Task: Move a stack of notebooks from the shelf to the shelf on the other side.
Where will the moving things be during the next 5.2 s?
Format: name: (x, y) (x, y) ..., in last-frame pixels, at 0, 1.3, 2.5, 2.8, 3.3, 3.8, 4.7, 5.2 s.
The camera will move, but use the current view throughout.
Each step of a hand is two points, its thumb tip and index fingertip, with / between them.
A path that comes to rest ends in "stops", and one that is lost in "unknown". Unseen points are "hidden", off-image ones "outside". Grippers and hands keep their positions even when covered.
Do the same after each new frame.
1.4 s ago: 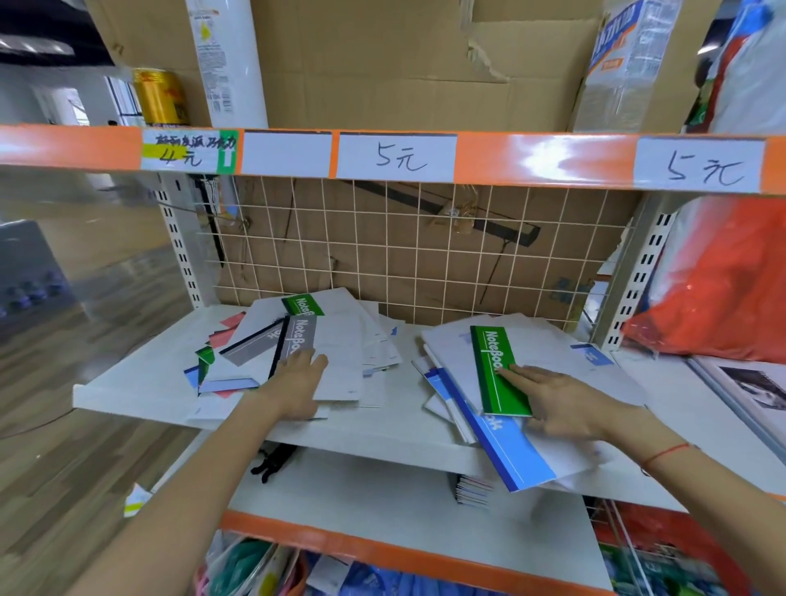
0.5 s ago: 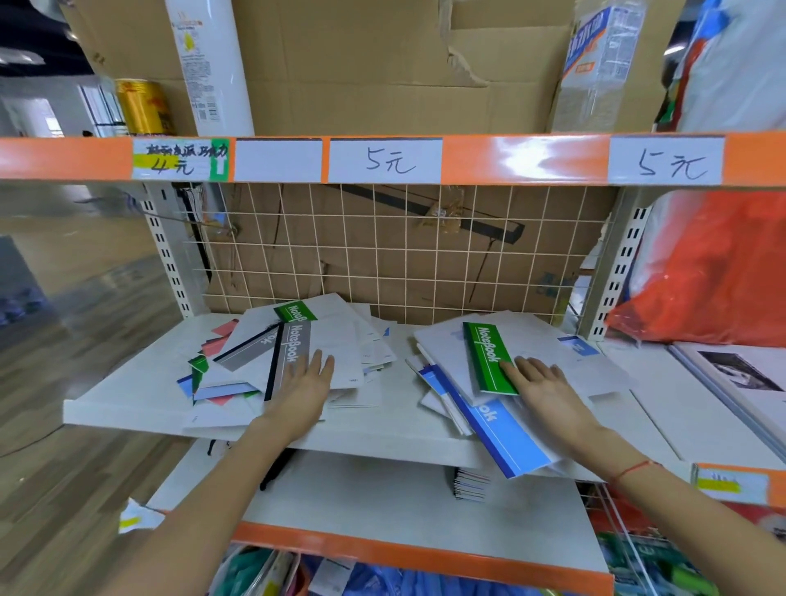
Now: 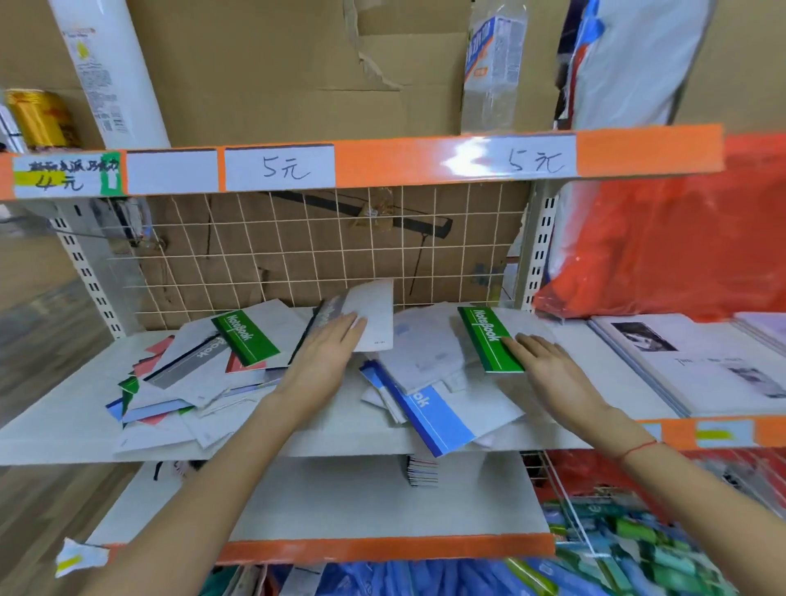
white notebook with grey stripe: (350, 320) outside outside outside outside outside outside outside
white notebook with green stripe: (510, 337) outside outside outside outside outside outside outside
left hand: (313, 373)/(350, 326) outside outside outside outside outside outside outside
right hand: (551, 395)/(518, 346) outside outside outside outside outside outside outside

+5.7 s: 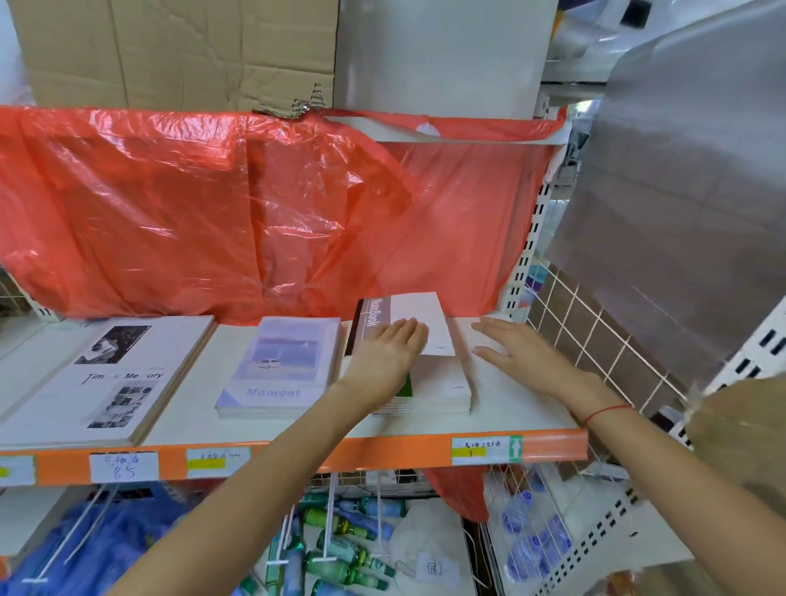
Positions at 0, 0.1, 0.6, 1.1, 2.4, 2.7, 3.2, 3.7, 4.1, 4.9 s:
white notebook with grey stripe: (400, 326) (410, 341) (419, 353) (418, 354) (418, 352) (408, 349) stops
left hand: (371, 378)/(404, 345) (391, 390)/(415, 358) (410, 393)/(410, 352) (407, 393)/(405, 353) (388, 364)/(385, 340) (285, 376)/(279, 362) outside outside outside outside
right hand: (473, 348)/(471, 323) (480, 351)/(478, 324) (474, 363)/(471, 333) (474, 365)/(471, 336) (448, 364)/(442, 334) (358, 359)/(347, 333) (2, 430)/(7, 402) outside outside outside

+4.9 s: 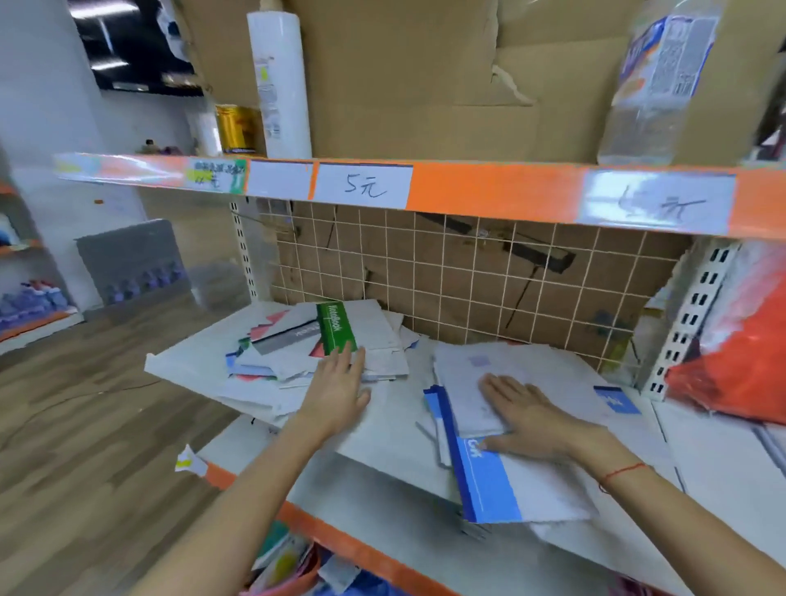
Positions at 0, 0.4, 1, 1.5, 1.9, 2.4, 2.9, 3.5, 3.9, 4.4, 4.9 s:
white notebook with green stripe: (356, 326) (356, 326) (356, 329) (357, 329) (358, 342) (357, 342) (354, 347) (512, 360) outside outside outside
lavender picture-cover notebook: (484, 383) (484, 383) (502, 371) (531, 390) (520, 391) (523, 397) (522, 407) (783, 484) outside outside outside
left hand: (367, 384)/(359, 341) (373, 359)/(369, 325) (363, 360)/(362, 346) (370, 370)/(365, 337) (350, 384)/(362, 353) (327, 378)/(364, 347) (322, 384)/(360, 341) (462, 421)/(508, 379) (771, 579)/outside outside outside
right hand: (477, 439)/(480, 375) (459, 425)/(476, 384) (483, 389)/(474, 352) (559, 403)/(612, 368) (479, 442)/(521, 392) (501, 473)/(510, 447) (526, 483)/(504, 425) outside outside outside outside

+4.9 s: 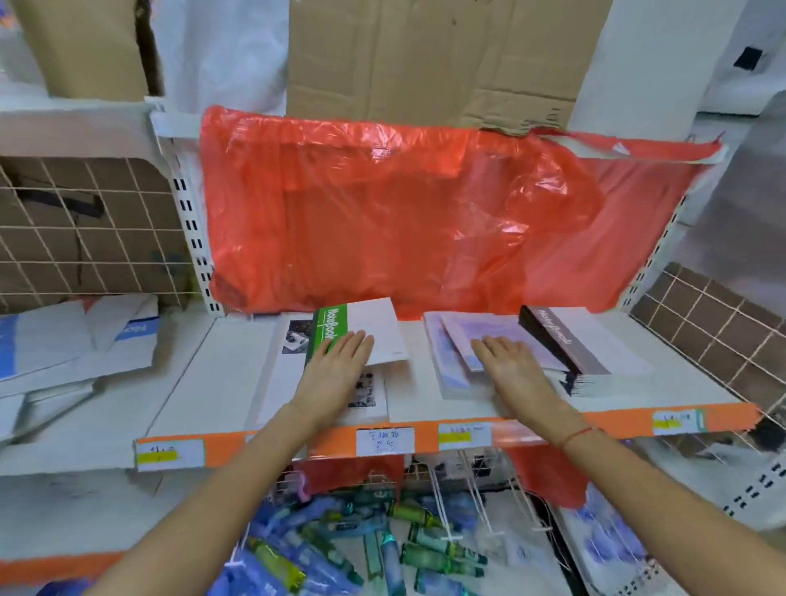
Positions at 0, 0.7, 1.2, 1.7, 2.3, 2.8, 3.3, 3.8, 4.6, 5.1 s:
white notebook with green stripe: (356, 333) (343, 343) (352, 342) (348, 346) (354, 343) (355, 343) (417, 331) (562, 314) (596, 338) (599, 338)
lavender picture-cover notebook: (500, 340) (480, 347) stops
left hand: (323, 396)/(356, 351) (329, 401)/(346, 355) (332, 403)/(355, 354) (331, 404)/(352, 356) (332, 405)/(358, 356) (332, 401)/(359, 353) (389, 380)/(418, 344) (545, 358)/(558, 330) (618, 373)/(600, 341) (621, 372)/(601, 341)
right hand: (506, 368)/(491, 356) (464, 389)/(452, 353) (460, 386)/(450, 350) (460, 387)/(448, 350) (458, 387)/(447, 352) (459, 387)/(448, 352) (559, 336)/(553, 310) (654, 338)/(640, 314) (671, 342)/(654, 318) (671, 345)/(655, 320)

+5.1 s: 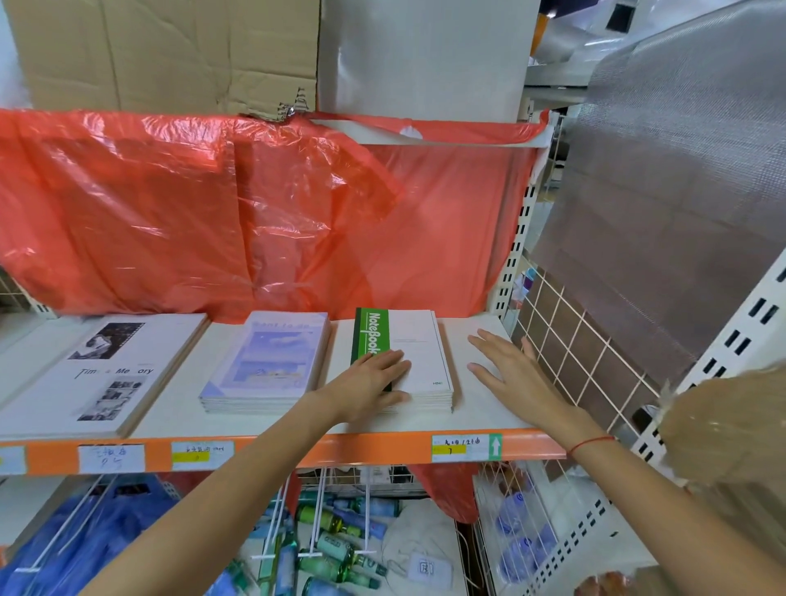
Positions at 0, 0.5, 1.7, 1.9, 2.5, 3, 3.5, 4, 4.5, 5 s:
left hand: (408, 390)/(408, 353) (410, 392)/(408, 355) (405, 390)/(401, 354) (405, 391)/(400, 354) (406, 391)/(399, 353) (282, 384)/(276, 360) outside outside outside outside
right hand: (471, 361)/(468, 331) (471, 375)/(461, 352) (456, 379)/(458, 391) (461, 381)/(459, 394) (476, 373)/(474, 376) (372, 355)/(357, 330) outside outside outside outside

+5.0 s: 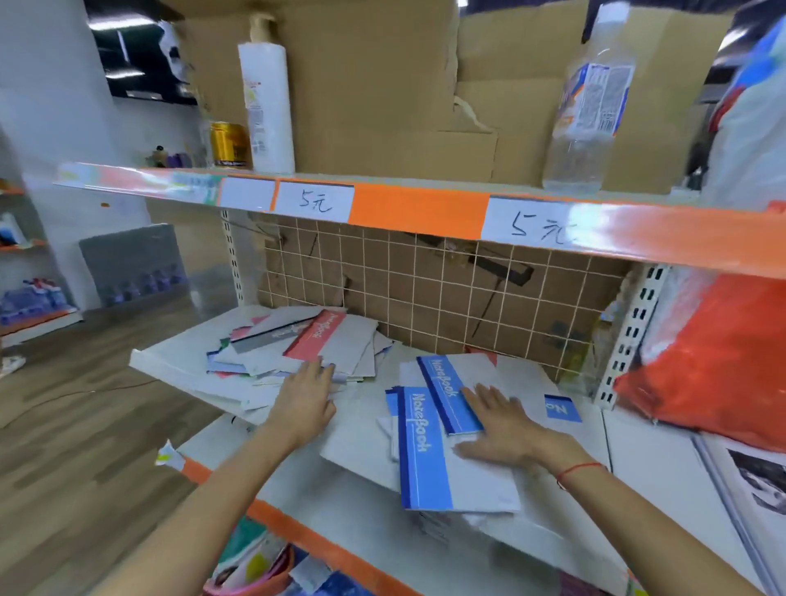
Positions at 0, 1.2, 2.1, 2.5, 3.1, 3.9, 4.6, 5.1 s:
white notebook with red stripe: (332, 339) (336, 351) (334, 347) (356, 336) (588, 424) outside outside outside
white notebook with blue stripe: (468, 388) (462, 391) (466, 393) (499, 376) outside outside outside outside
left hand: (327, 403)/(330, 369) (318, 379)/(334, 354) (305, 377)/(336, 345) (324, 366)/(354, 332) (561, 470)/(616, 432) outside outside outside
right hand: (451, 446)/(460, 383) (427, 416)/(461, 407) (465, 420)/(453, 390) (521, 418)/(493, 379) outside unknown

